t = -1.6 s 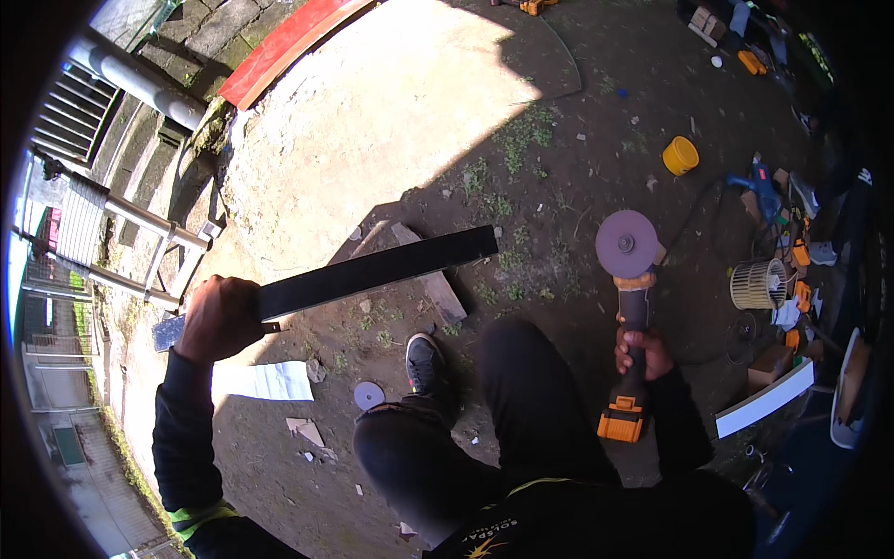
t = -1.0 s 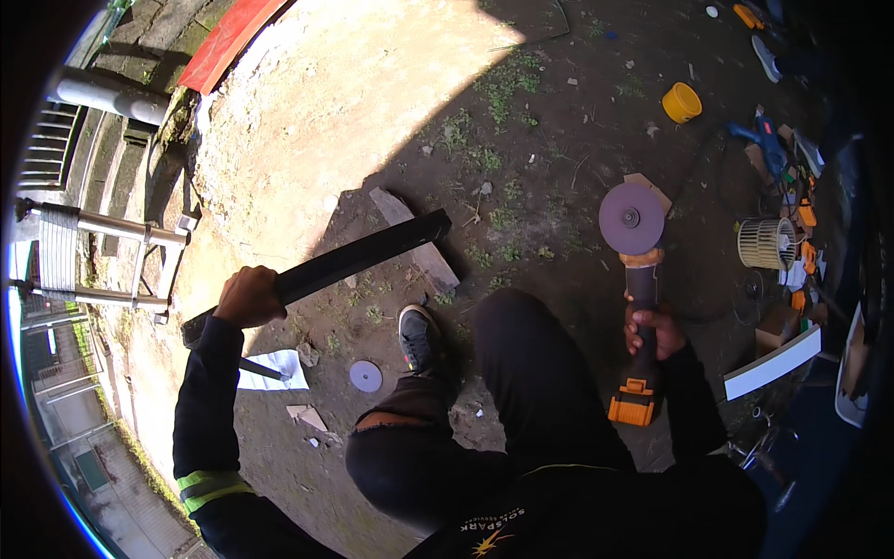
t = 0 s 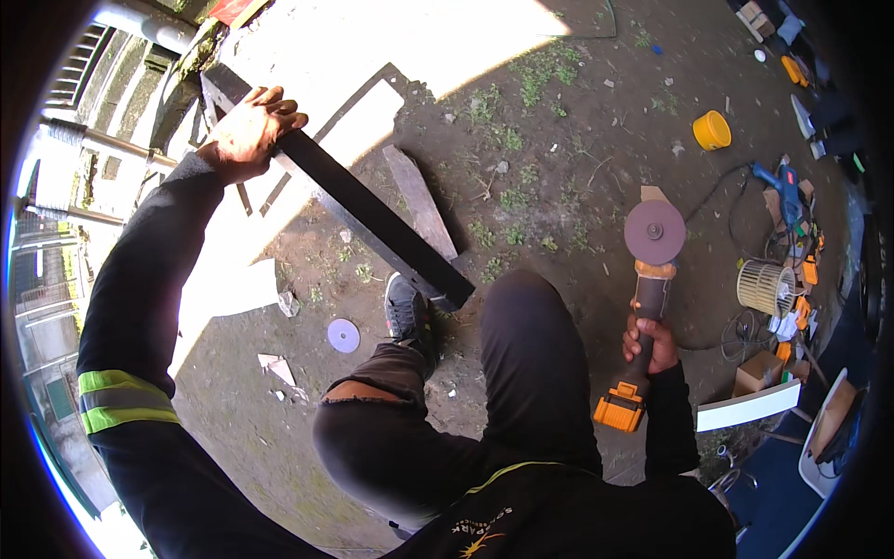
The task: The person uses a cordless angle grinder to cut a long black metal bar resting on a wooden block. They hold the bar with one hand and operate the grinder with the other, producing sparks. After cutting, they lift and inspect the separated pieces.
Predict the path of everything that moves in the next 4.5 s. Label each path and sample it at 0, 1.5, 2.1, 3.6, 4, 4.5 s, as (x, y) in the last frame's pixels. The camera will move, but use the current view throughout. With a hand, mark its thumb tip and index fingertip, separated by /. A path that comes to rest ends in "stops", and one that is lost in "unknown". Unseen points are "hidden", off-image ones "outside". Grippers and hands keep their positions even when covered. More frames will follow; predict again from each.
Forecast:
orange and grey cordless angle grinder: (648, 307) (665, 303) (660, 251) (621, 380) (612, 378) (609, 383)
black L-shaped metal bar: (328, 177) (471, 205) (458, 212) (463, 202) (467, 201) (475, 235)
left hand: (271, 142)/(299, 123) (502, 197)/(496, 170) (498, 221)/(489, 223) (500, 202)/(488, 194) (496, 196)/(493, 192) (504, 230)/(497, 223)
right hand: (643, 323)/(633, 303) (663, 318)/(650, 296) (656, 261)/(628, 223) (616, 388)/(613, 345) (608, 390)/(603, 348) (606, 394)/(604, 349)

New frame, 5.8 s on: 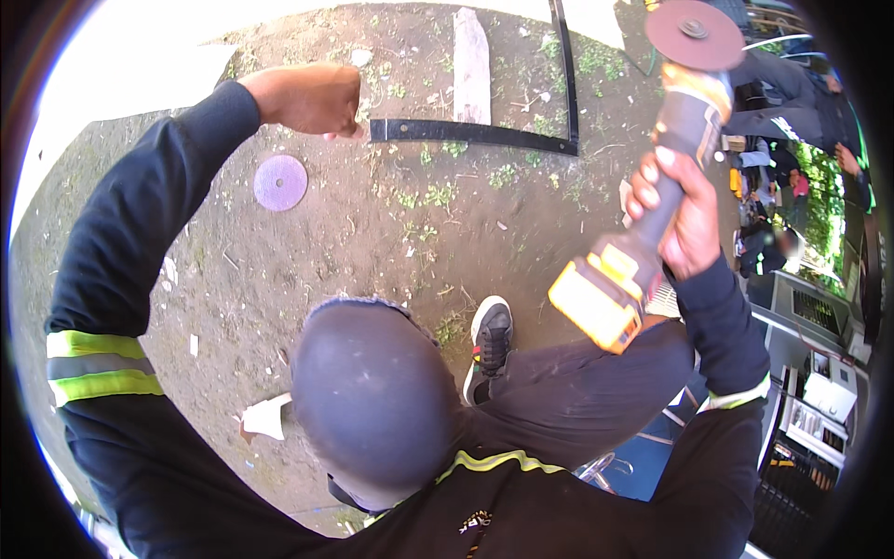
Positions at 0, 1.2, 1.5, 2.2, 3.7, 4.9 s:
orange and grey cordless angle grinder: (670, 168) (525, 35) (545, 92) (508, 158) (439, 225) (437, 226)
left hand: (355, 131)/(328, 128) (540, 109)/(459, 92) (577, 154)/(543, 155) (534, 249)/(502, 250) (455, 278)/(440, 273) (454, 283)/(437, 274)
right hand: (672, 158)/(655, 146) (507, 15)/(495, 21) (531, 77)/(521, 80) (481, 103)/(484, 113) (416, 202)/(423, 199) (415, 207)/(422, 202)

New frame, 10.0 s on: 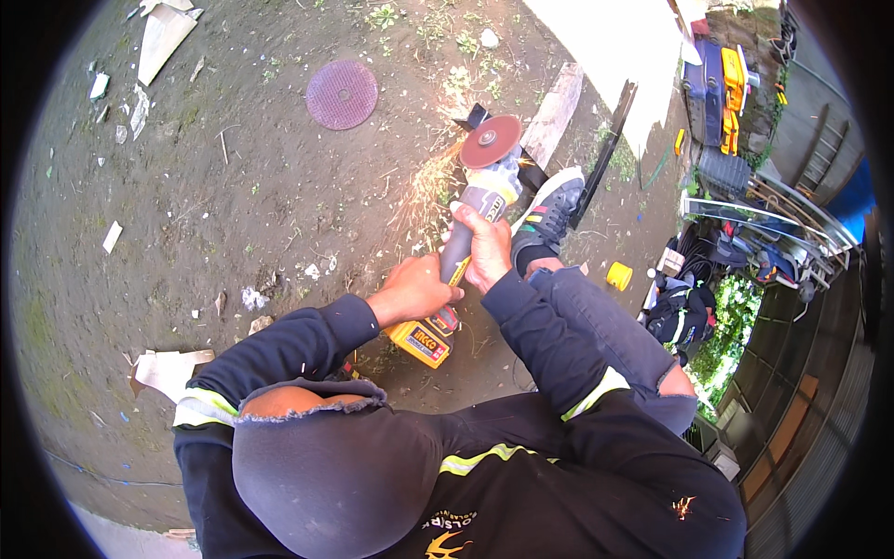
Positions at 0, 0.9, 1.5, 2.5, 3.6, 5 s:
right hand: (458, 209)/(458, 208) (461, 207)/(461, 206) (459, 207)/(458, 207) (459, 206)/(460, 208) (461, 204)/(460, 205) (471, 193)/(467, 194)

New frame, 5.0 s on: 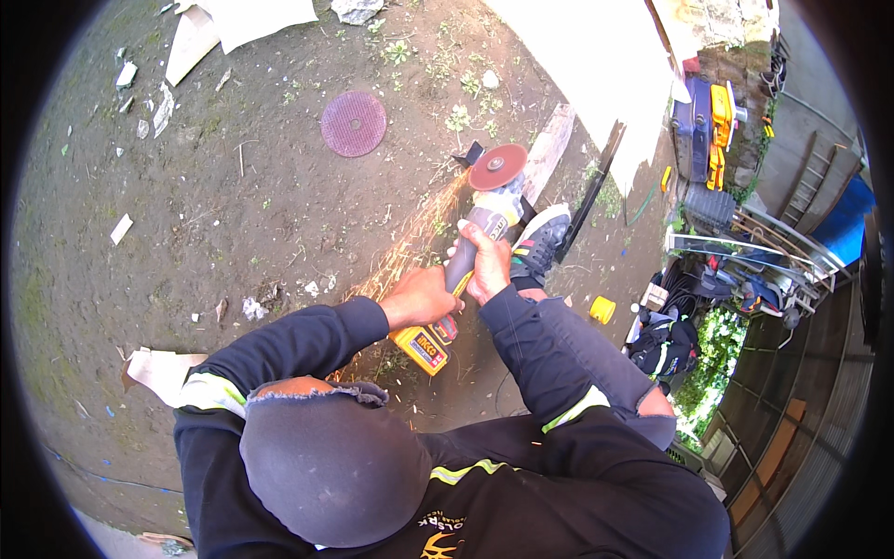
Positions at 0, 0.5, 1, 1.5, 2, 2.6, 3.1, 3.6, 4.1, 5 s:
left hand: (459, 308)/(439, 293) (461, 311)/(441, 295) (464, 311)/(443, 294) (468, 306)/(452, 292) (470, 306)/(451, 292) (469, 306)/(453, 295) (473, 304)/(454, 299) (471, 303)/(456, 294) stops

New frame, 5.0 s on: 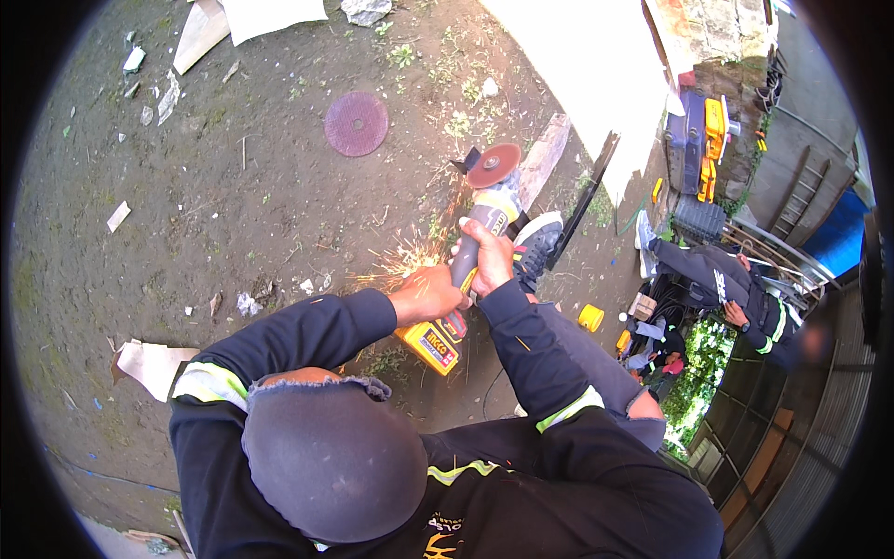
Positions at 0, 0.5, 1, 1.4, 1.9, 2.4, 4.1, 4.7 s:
orange and grey cordless angle grinder: (469, 252) (494, 251) (398, 261) (350, 90) (192, 97) (358, 312) (404, 337) (448, 320)
black L-shaped metal bar: (521, 221) (521, 221) (521, 221) (521, 221) (499, 208) (489, 209) (603, 204) (678, 196)
left hand: (466, 305)/(450, 295) (465, 302)/(449, 274) (387, 327)/(380, 310) (350, 192)/(342, 181) (257, 255)/(240, 231) (385, 397)/(337, 361) (451, 410)/(435, 407) (478, 400)/(455, 398)
right hand: (466, 223)/(465, 227) (492, 226)/(492, 225) (390, 239)/(405, 234) (458, 199)/(482, 150) (518, 259)/(526, 235) (504, 239)/(526, 221) (649, 252)/(651, 228) (723, 235)/(725, 250)

